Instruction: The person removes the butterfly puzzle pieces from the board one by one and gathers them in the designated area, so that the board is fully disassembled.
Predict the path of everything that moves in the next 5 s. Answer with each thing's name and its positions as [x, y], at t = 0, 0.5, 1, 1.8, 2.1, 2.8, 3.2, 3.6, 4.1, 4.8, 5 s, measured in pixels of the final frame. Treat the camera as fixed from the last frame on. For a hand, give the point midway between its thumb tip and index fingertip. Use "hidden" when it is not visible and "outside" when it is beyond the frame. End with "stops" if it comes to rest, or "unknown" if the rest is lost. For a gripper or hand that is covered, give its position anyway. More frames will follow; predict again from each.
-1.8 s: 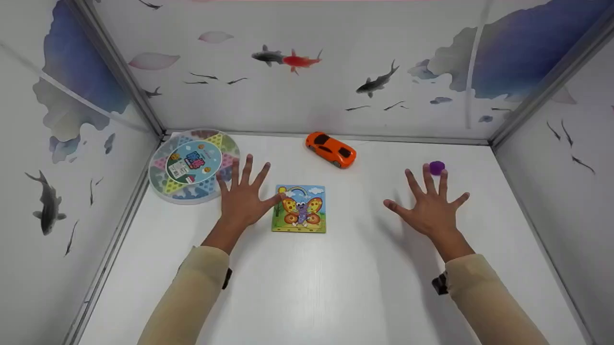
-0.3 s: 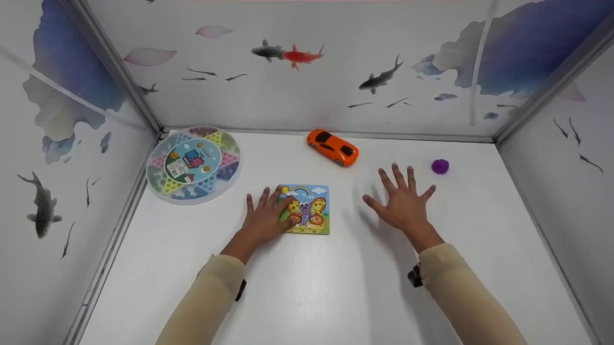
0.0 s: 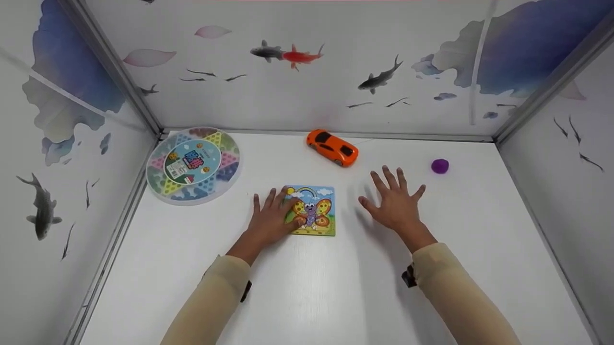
right hand: [370, 186] [351, 195] [324, 205] [307, 199] [301, 198] stops

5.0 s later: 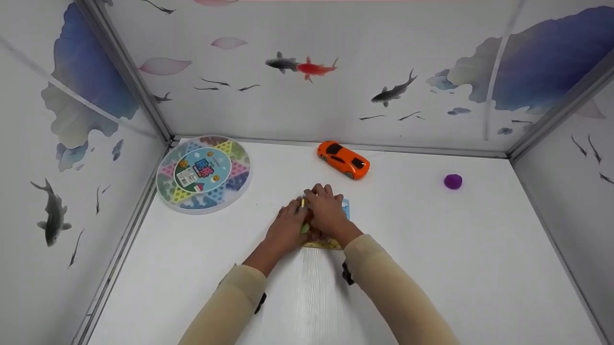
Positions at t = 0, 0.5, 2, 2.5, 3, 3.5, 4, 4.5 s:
yellow sun corner puzzle piece: hidden hidden [313, 205] [346, 206] [366, 208] stops
right hand: [312, 206] [312, 209] [317, 209] [345, 207] [367, 212] [369, 214] [369, 214] [362, 212]

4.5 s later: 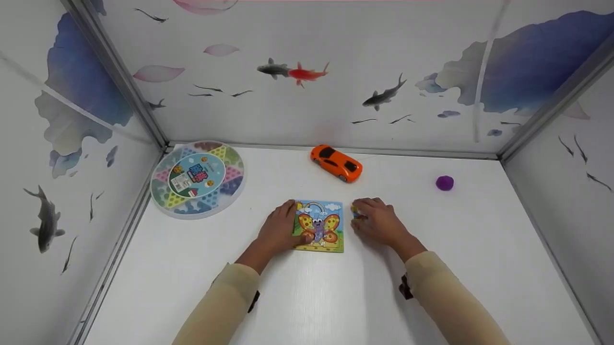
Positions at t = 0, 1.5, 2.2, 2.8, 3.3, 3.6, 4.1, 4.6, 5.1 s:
right hand: [355, 214] [319, 212] [319, 217] [321, 215] stops

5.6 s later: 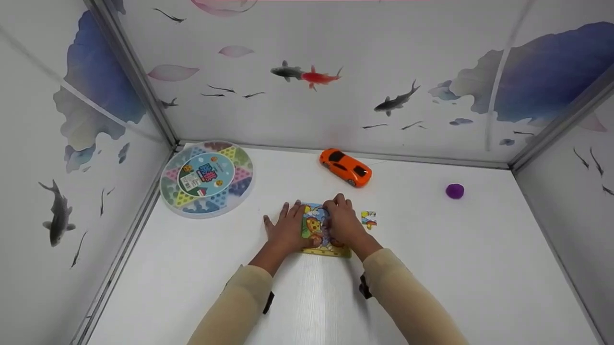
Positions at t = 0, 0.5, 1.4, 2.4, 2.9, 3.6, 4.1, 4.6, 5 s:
blue rainbow puzzle piece: [322, 213] [326, 214] [385, 216] [390, 220] stops
right hand: [328, 216] [332, 216] [389, 219] [392, 221] [371, 217] [345, 219] [338, 217] stops

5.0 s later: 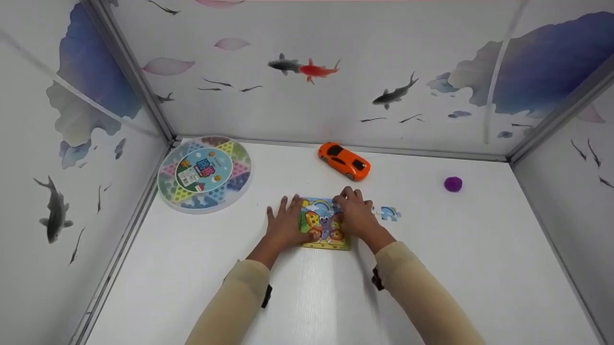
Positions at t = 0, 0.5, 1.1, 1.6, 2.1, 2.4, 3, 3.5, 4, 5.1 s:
cloud and wing corner puzzle piece: [338, 208] [337, 207] [336, 207] [341, 206] [361, 207] [377, 210] [401, 212] [408, 215] [407, 215] hidden
right hand: [336, 211] [335, 211] [336, 212] [341, 210] [361, 212] [376, 217] [402, 218] [411, 221] [410, 223] [373, 220]

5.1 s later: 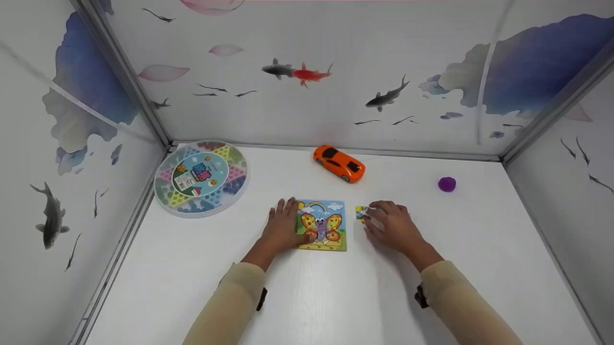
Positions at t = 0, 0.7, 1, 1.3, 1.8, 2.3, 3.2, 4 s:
green and yellow edge puzzle piece: [305, 224] [305, 224] [305, 224] [305, 224] [301, 224] [300, 224] [302, 222] [330, 222]
right hand: [369, 221] [317, 230] [307, 227] [302, 227] [304, 224] [303, 222] [306, 224] [334, 227]

